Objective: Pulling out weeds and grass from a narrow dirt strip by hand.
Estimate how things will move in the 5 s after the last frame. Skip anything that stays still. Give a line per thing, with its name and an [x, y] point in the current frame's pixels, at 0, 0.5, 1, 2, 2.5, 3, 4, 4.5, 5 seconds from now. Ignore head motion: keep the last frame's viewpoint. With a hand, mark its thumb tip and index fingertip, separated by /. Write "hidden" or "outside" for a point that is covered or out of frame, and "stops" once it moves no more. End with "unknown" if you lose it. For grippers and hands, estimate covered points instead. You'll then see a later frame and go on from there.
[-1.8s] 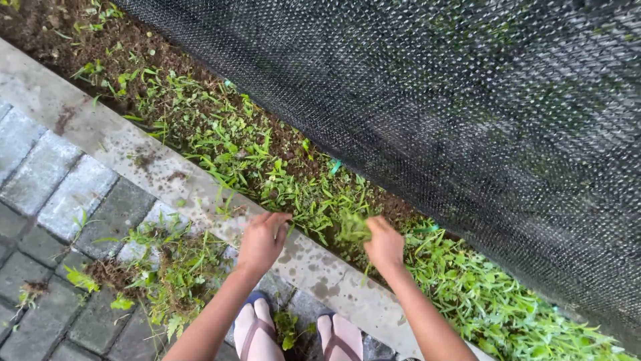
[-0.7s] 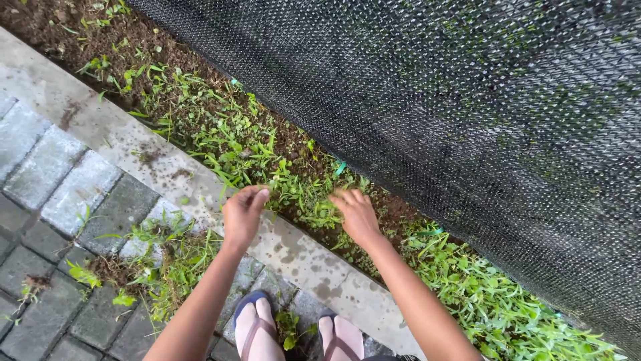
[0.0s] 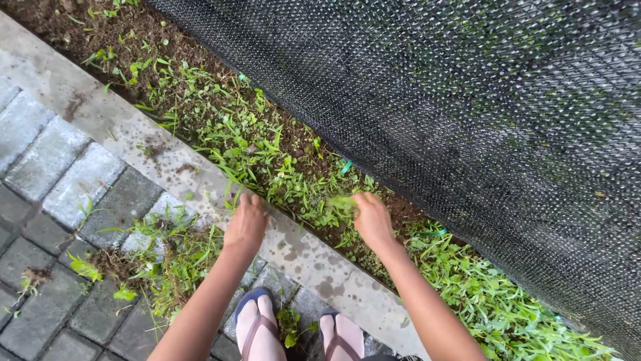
handful of leafy green weeds: [344, 204] [347, 204] [200, 287] hidden hidden hidden hidden hidden hidden
left hand: [271, 216]/[261, 203] [261, 208]/[260, 207] [138, 191]/[103, 193] [304, 263]/[302, 219] [306, 261]/[303, 217] [307, 263]/[305, 217] stops
right hand: [361, 213]/[352, 200] [360, 208]/[354, 208] [234, 307]/[226, 264] [374, 252]/[389, 265] [367, 253]/[367, 247] [364, 246]/[348, 241] [382, 218]/[379, 213] [368, 199]/[376, 189] [363, 179]/[372, 176]

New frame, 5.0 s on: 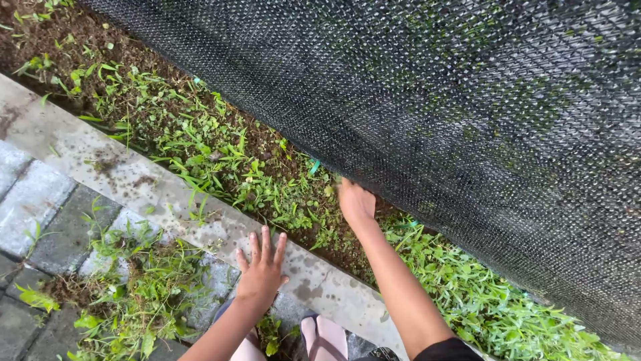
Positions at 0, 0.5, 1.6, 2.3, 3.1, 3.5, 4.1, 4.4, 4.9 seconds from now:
right hand: [341, 187]/[349, 183] [322, 199]/[333, 194] [329, 193]/[325, 193] [335, 186]/[339, 184] [324, 179]/[325, 176] [327, 184]/[317, 181] [324, 185]/[315, 180] [313, 201]/[317, 195] [310, 198]/[305, 191]

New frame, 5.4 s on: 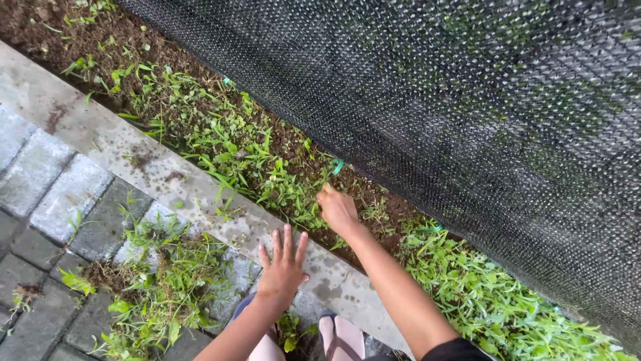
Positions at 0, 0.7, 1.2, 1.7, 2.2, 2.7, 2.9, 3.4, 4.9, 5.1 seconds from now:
right hand: [333, 202]/[323, 201] [338, 203]/[329, 206] [319, 210]/[313, 210] [314, 212]/[309, 212] [302, 213]/[298, 215] [336, 220]/[336, 213] [349, 218]/[347, 211] [349, 214]/[344, 206] [356, 211]/[357, 214] [351, 204]/[349, 188]

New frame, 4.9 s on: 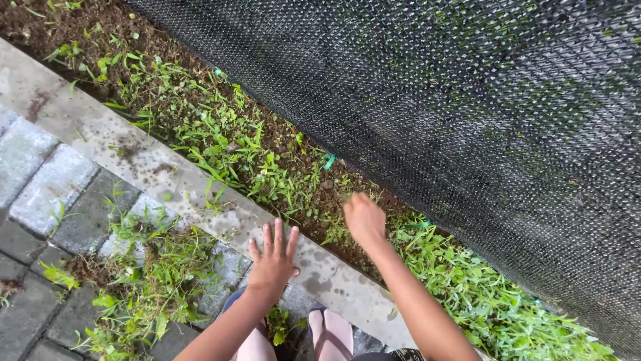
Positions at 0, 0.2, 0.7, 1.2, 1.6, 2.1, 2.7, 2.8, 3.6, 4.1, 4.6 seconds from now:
left hand: [299, 274]/[294, 228] [299, 275]/[294, 228] [299, 272]/[293, 226] [299, 272]/[294, 224] [299, 271]/[294, 225] [300, 272]/[295, 225] [301, 271]/[296, 224] [301, 272]/[296, 225] [302, 273]/[298, 226] [303, 279]/[297, 231] [299, 250]/[302, 218]
right hand: [348, 206]/[349, 209] [343, 198]/[340, 183] [330, 229]/[341, 215] [345, 218]/[341, 215] [340, 217]/[335, 216] [360, 221]/[361, 220] [345, 218]/[340, 209] [351, 219]/[346, 215] [356, 211]/[355, 211] [342, 225]/[341, 227] [354, 203]/[353, 196]

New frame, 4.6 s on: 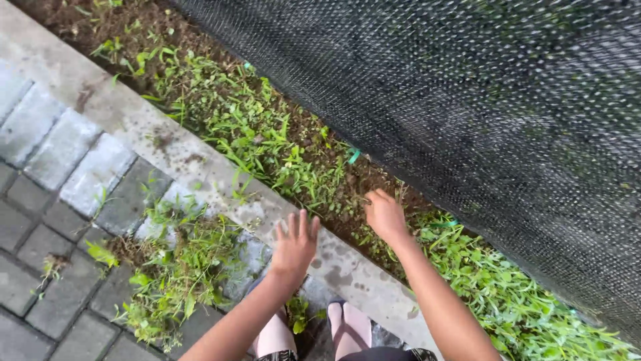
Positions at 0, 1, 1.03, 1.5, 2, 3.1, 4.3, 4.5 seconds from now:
clump of small weeds with soil: hidden [395, 232] [395, 232] [378, 232] [365, 233] [383, 232] [382, 228] [376, 233]
left hand: [310, 248]/[314, 216] [328, 270]/[330, 263] [324, 271]/[327, 264] [292, 256]/[298, 209] [288, 256]/[294, 211] [286, 256]/[291, 210] [286, 255]/[291, 210] [299, 254]/[303, 214]
right hand: [368, 205]/[368, 197] [328, 196]/[325, 188] [338, 192]/[335, 184] [363, 231]/[357, 226] [366, 213]/[358, 214] [420, 211]/[418, 208] [380, 246]/[392, 226] [378, 246]/[381, 226]

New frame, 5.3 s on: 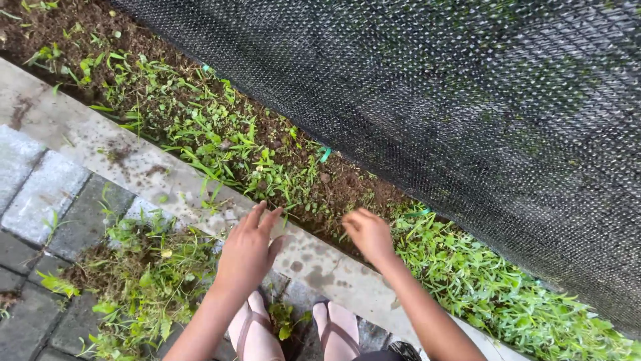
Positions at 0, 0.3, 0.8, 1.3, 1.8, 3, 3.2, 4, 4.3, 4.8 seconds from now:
small tuft of weeds: hidden hidden [372, 205] [356, 215] [356, 218] [339, 212] [292, 216] hidden hidden hidden
left hand: [281, 240]/[278, 207] [270, 243]/[271, 206] [266, 238]/[270, 208] [268, 242]/[270, 209] [268, 243]/[270, 210] [264, 244]/[272, 214] [292, 274]/[301, 265] [294, 194]/[297, 179] [277, 165]/[274, 152] [198, 182]/[203, 181]
right hand: [340, 224]/[339, 221] [363, 223]/[360, 225] [373, 207]/[368, 209] [351, 224]/[350, 220] [364, 232]/[350, 225] [338, 219]/[337, 215] [285, 232]/[279, 221] [332, 196]/[329, 191] [342, 193]/[336, 193] [336, 189]/[324, 185]

